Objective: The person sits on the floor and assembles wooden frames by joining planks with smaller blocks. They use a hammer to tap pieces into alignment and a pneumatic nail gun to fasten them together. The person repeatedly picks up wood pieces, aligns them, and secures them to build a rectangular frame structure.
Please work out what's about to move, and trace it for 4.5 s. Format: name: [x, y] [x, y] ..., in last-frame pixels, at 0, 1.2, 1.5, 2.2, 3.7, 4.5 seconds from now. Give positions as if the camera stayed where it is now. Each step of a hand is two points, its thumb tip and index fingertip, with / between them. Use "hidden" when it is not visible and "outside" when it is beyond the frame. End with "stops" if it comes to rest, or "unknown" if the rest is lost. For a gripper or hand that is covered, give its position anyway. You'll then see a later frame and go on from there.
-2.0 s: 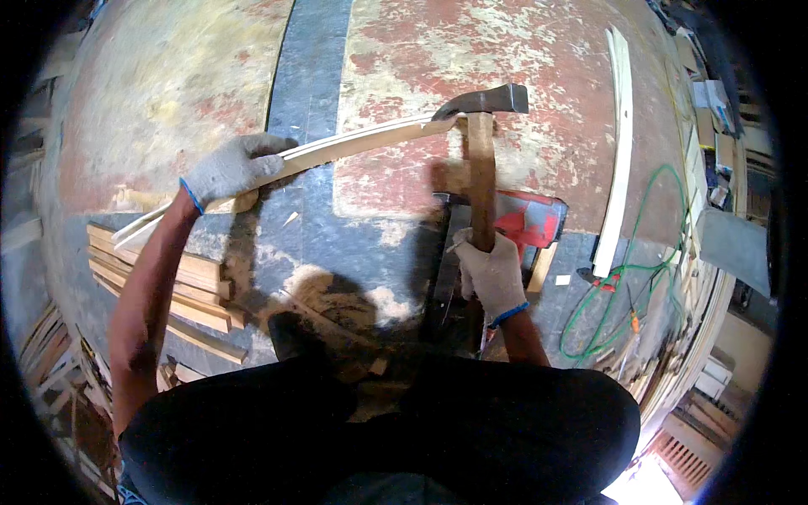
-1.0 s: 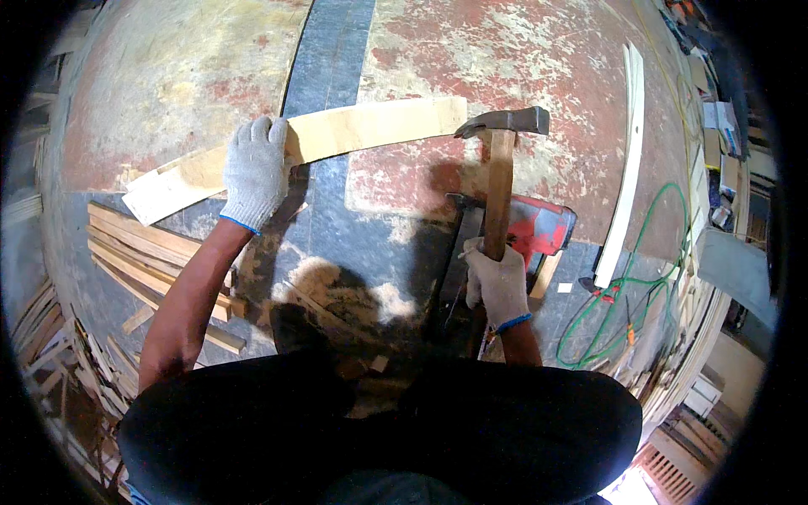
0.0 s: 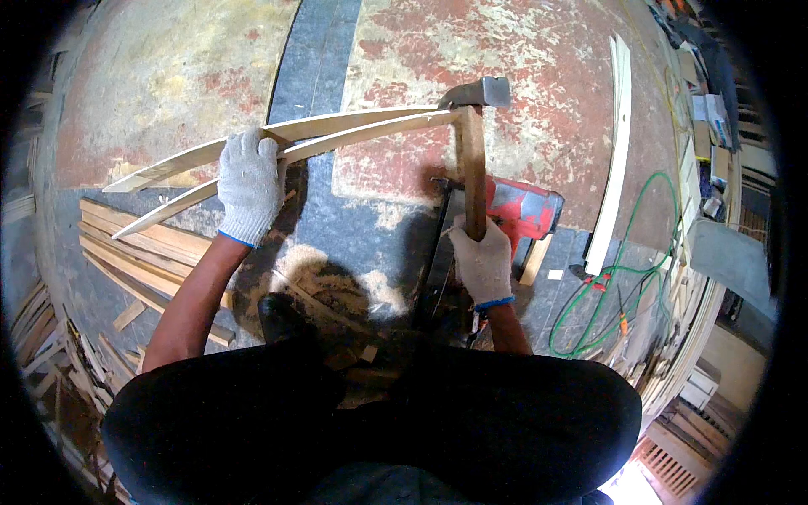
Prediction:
claw hammer with wooden handle: [475, 170] [457, 172] [462, 157] [459, 177] [482, 167] [460, 176]
long pale plank with pink end: [283, 130] [270, 154] [265, 141] [275, 156] stops
long pale plank with dark knots: [295, 153] [280, 174] [275, 158] [283, 173] stops
left hand: [273, 160]/[270, 147] [273, 182]/[264, 170] [260, 167]/[249, 152] [273, 189]/[271, 166] stops
right hand: [456, 224]/[460, 225] [463, 219]/[473, 218] [471, 218]/[476, 216] [449, 234]/[452, 244] [484, 216]/[490, 223] [452, 233]/[458, 240]

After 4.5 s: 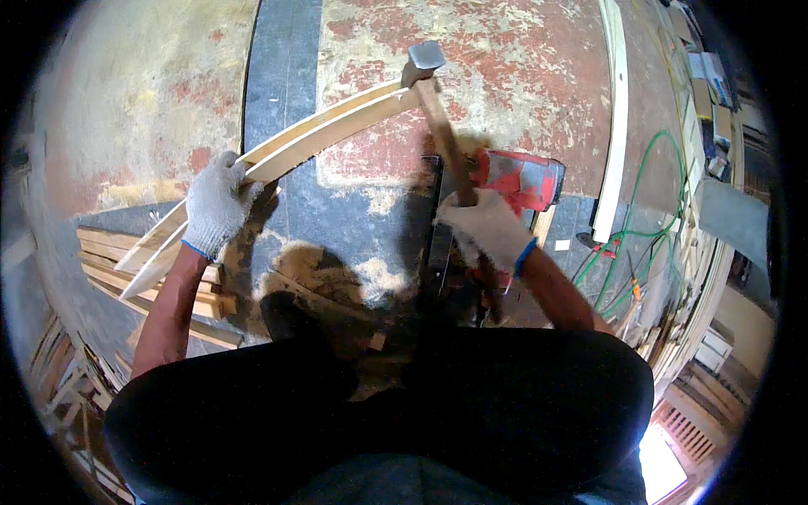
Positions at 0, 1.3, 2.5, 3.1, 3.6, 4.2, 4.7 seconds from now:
claw hammer with wooden handle: [448, 149] [418, 144] [512, 165] [500, 128] [461, 130] [452, 131] [466, 133]
long pale plank with pink end: [256, 154] [268, 116] [266, 145] stops
long pale plank with dark knots: [266, 170] [273, 139] [292, 194] [296, 195] [297, 193] [285, 205] [277, 199]
left hand: [253, 184]/[247, 170] [277, 129]/[271, 114] [297, 209]/[297, 178] [301, 220]/[311, 171] [307, 214]/[314, 168] [320, 205]/[319, 167] [315, 197]/[316, 155]
right hand: [446, 211]/[453, 218] [399, 187]/[409, 199] [486, 194]/[489, 205] [469, 207]/[472, 213] [440, 194]/[447, 210] [448, 189]/[459, 200] [458, 192]/[466, 208]

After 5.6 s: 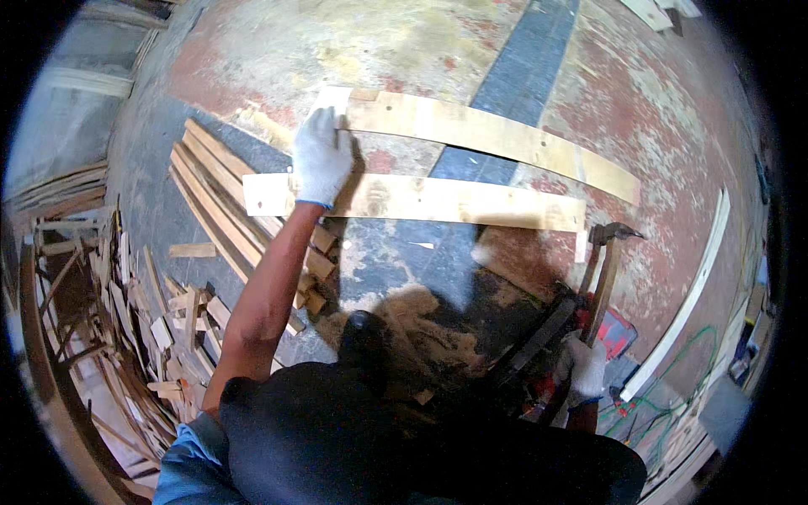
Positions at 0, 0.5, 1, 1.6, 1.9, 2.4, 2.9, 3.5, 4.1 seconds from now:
claw hammer with wooden handle: [603, 288] [497, 205] [446, 170] [406, 126] [421, 125] [440, 149] [677, 274] [660, 313] [658, 306]
long pale plank with pink end: [492, 131] [500, 139] [501, 138] [485, 132] [482, 129] [479, 132] [501, 140] [519, 146] [519, 146]
left hand: [345, 129]/[332, 111] [336, 147]/[328, 127] [343, 147]/[335, 129] [333, 142]/[332, 133] [333, 144]/[333, 135] [336, 143]/[335, 130] [335, 145]/[328, 128] [460, 216]/[469, 183] [448, 211]/[476, 182]
right hand: [570, 337]/[568, 340] [506, 277]/[514, 266] [474, 231]/[490, 231] [427, 190]/[444, 190] [435, 170]/[458, 185] [450, 207]/[465, 225] [661, 311]/[667, 322] [637, 334]/[642, 324] [629, 246]/[635, 240]

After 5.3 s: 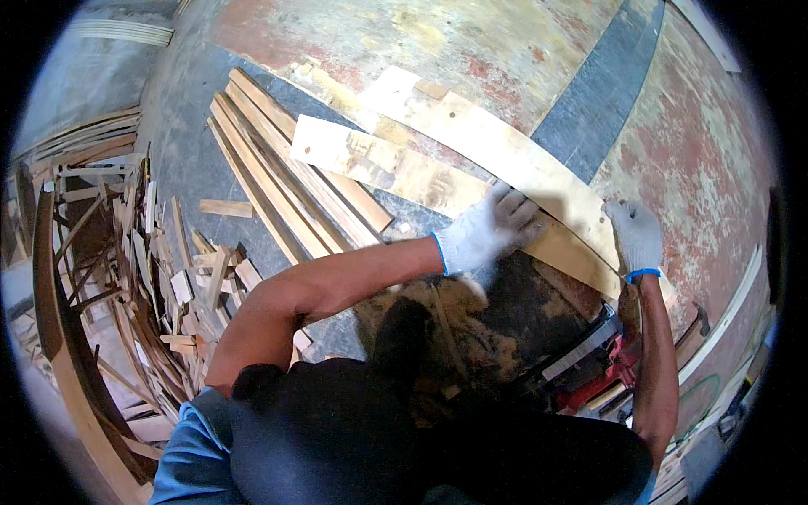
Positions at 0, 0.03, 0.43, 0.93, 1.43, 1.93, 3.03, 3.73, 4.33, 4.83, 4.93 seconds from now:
long pale plank with pink end: [530, 164] [530, 164] [517, 176] [473, 201] [481, 203] [504, 193] [578, 152] [614, 171] [579, 159] [563, 105] [563, 105]
long pale plank with dark knots: [470, 197] [469, 197] [468, 202] [459, 212] [466, 214] [450, 178] [565, 164] [597, 155] [610, 174] [632, 175] [637, 177]
left hand: [516, 238]/[543, 227] [516, 241]/[542, 227] [509, 286]/[540, 237] [486, 226]/[503, 245] [487, 228]/[502, 236] [493, 198]/[504, 198] [539, 200]/[547, 210] [577, 254]/[578, 248] [540, 233]/[550, 243] [452, 119]/[447, 101] [397, 154]/[396, 133]
right hand: [611, 205]/[624, 225] [608, 204]/[621, 224] [590, 211]/[597, 227] [558, 270]/[568, 255] [587, 257]/[600, 258] [593, 256]/[615, 252] [517, 296]/[519, 282] [520, 287]/[550, 257] [552, 303]/[557, 283] [607, 294]/[596, 276] [594, 298]/[586, 284]

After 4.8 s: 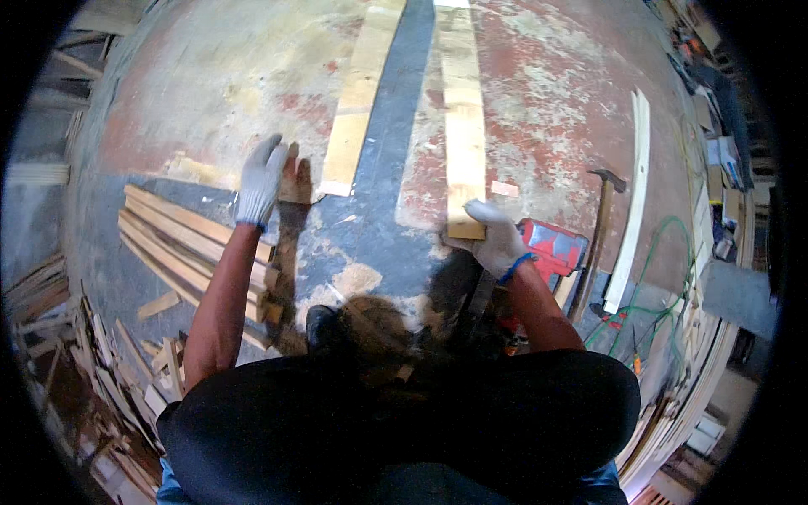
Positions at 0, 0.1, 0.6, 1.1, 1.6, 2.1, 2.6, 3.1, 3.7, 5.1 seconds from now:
long pale plank with dark knots: [463, 111] [473, 111] [475, 102] [478, 107] [476, 108] [472, 101] [450, 107] [427, 133] [430, 133] [415, 136]
short thick wooden block: [170, 364] [170, 364] [170, 364] [170, 364] [171, 359] [224, 229] [369, 192] [388, 195] [377, 187] [355, 192]
flat pinkish wood offcut: [199, 356] [199, 356] [199, 356] [210, 368] [224, 353] [224, 353] hidden hidden hidden hidden
left hand: [281, 147]/[277, 137] [255, 193]/[251, 179] [198, 388]/[194, 387] [220, 357]/[216, 362] [180, 357]/[167, 350] [267, 228]/[266, 216] [384, 201]/[390, 179] [388, 210]/[406, 178] [389, 204]/[388, 176] [404, 216]/[397, 180]
right hand: [476, 207]/[462, 202] [478, 222]/[468, 217] [484, 204]/[481, 208] [491, 203]/[489, 202] [488, 203]/[487, 202] [478, 216]/[475, 218] [451, 206]/[459, 201] [412, 220]/[427, 184] [410, 215]/[429, 190] [416, 202]/[419, 197]

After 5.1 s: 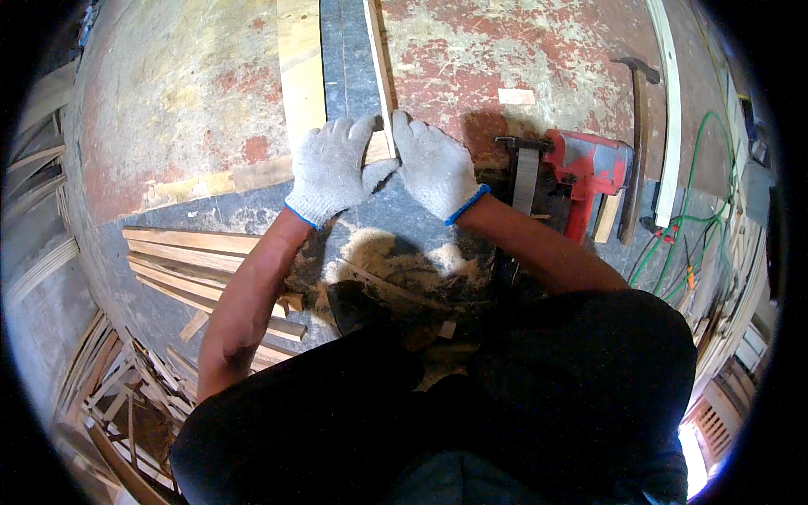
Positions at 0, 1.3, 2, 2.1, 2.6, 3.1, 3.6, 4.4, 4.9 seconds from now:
long pale plank with dark knots: [379, 63] [375, 57] [371, 66] [373, 68] [374, 69] [362, 78] stops
red pneumatic nail gun: [576, 177] [569, 179] [510, 155] [509, 157] [510, 156] [498, 167] [495, 162] [494, 165] [492, 168]
short thick wooden block: [322, 159] [328, 157] [324, 159] [324, 160] [326, 159] [312, 156] [304, 162] stops
left hand: [394, 163]/[373, 123] [392, 161]/[380, 100] [391, 163]/[377, 102] [393, 165]/[378, 103] [392, 162]/[372, 101] [328, 120]/[308, 90] [313, 117]/[308, 117] stops
right hand: [406, 141]/[407, 134] [571, 190]/[568, 192] [527, 171]/[520, 184] [526, 170]/[520, 185] [522, 168]/[516, 178] [513, 185]/[514, 210] [507, 171]/[513, 199] [507, 173]/[513, 200] [511, 178]/[514, 208]

